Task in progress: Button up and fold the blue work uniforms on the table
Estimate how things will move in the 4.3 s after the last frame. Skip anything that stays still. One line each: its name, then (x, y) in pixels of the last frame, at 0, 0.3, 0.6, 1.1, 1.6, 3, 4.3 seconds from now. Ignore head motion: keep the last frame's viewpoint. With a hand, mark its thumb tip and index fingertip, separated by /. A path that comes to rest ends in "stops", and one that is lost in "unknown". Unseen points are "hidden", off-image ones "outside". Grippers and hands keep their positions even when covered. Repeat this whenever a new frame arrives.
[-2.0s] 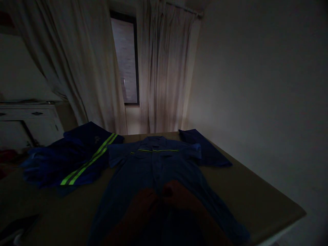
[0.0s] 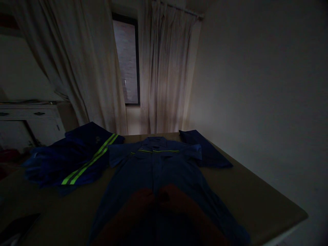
left hand: (153, 201)/(154, 207) (153, 199)/(154, 205) (152, 199)/(153, 205) (151, 202)/(156, 205) (155, 202)/(153, 205) (155, 201)/(156, 201) (156, 198)/(157, 200)
right hand: (160, 205)/(157, 204) (160, 205)/(157, 204) (161, 206)/(157, 203) (160, 206)/(156, 202) (159, 206)/(156, 203) (158, 199)/(156, 198) (157, 195)/(154, 200)

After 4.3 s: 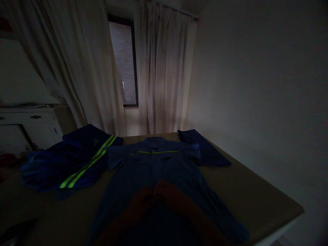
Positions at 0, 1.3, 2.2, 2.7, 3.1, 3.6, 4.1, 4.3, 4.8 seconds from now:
light blue work shirt with thin yellow stripe: (155, 178) (154, 179) (155, 182) (154, 183) (154, 184) (155, 186) (154, 182) (155, 182) (155, 190)
left hand: (155, 199)/(156, 201) (153, 199)/(154, 199) (146, 217)/(151, 211) unknown
right hand: (157, 195)/(154, 201) (156, 196)/(156, 196) (165, 212)/(167, 202) (198, 237)/(190, 236) unknown

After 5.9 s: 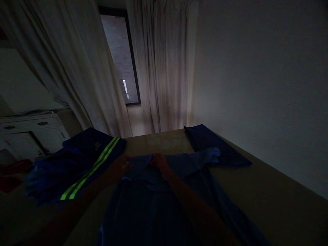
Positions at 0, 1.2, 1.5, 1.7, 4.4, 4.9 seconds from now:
light blue work shirt with thin yellow stripe: (164, 202) (167, 196) (161, 194) (160, 195) hidden (164, 187)
left hand: (133, 163)/(133, 159) (185, 170)/(186, 161) (194, 178)/(192, 169) (192, 176)/(191, 168) unknown
right hand: (153, 154)/(152, 156) (208, 162)/(208, 156) (202, 162)/(201, 154) (197, 158)/(203, 146) unknown

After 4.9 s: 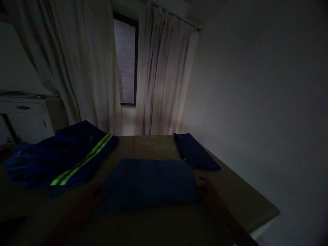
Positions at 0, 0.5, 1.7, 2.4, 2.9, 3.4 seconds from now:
light blue work shirt with thin yellow stripe: (150, 183) (147, 195) (150, 192) (207, 163) (196, 155) (196, 155)
right hand: (196, 188)/(197, 178) (193, 181)/(190, 171) (175, 168)/(173, 158) (194, 119)/(195, 121) (159, 168)/(157, 162) (159, 167)/(158, 162)

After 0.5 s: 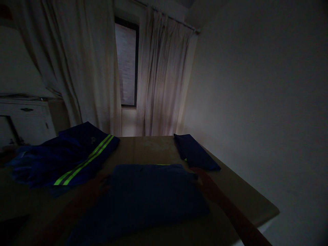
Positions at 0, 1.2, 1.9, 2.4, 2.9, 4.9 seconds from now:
light blue work shirt with thin yellow stripe: (148, 195) (151, 192) (207, 163) (196, 155) stops
navy work shirt with double neon stripes: (82, 155) (82, 155) (82, 155) (82, 155) (83, 155) (145, 190)
right hand: (193, 181)/(191, 171) (175, 168)/(173, 158) (194, 119)/(195, 121) (159, 168)/(158, 162) (159, 167)/(159, 162) (189, 155)/(186, 157)

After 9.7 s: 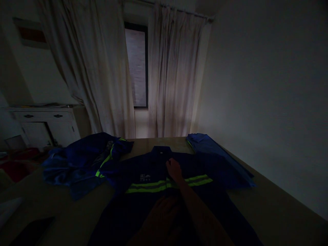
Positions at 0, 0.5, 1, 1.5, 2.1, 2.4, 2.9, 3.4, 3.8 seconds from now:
navy work shirt with double neon stripes: (167, 208) (173, 213) (166, 199) (168, 198) (168, 196) stops
left hand: (179, 230)/(184, 206) (170, 211)/(175, 194) (165, 189)/(171, 178) (164, 180)/(169, 177) (166, 175)/(168, 177) stops
right hand: (168, 161)/(167, 163) (181, 158)/(181, 155) (165, 170)/(165, 162) (172, 179)/(168, 177) (171, 180)/(169, 179) stops

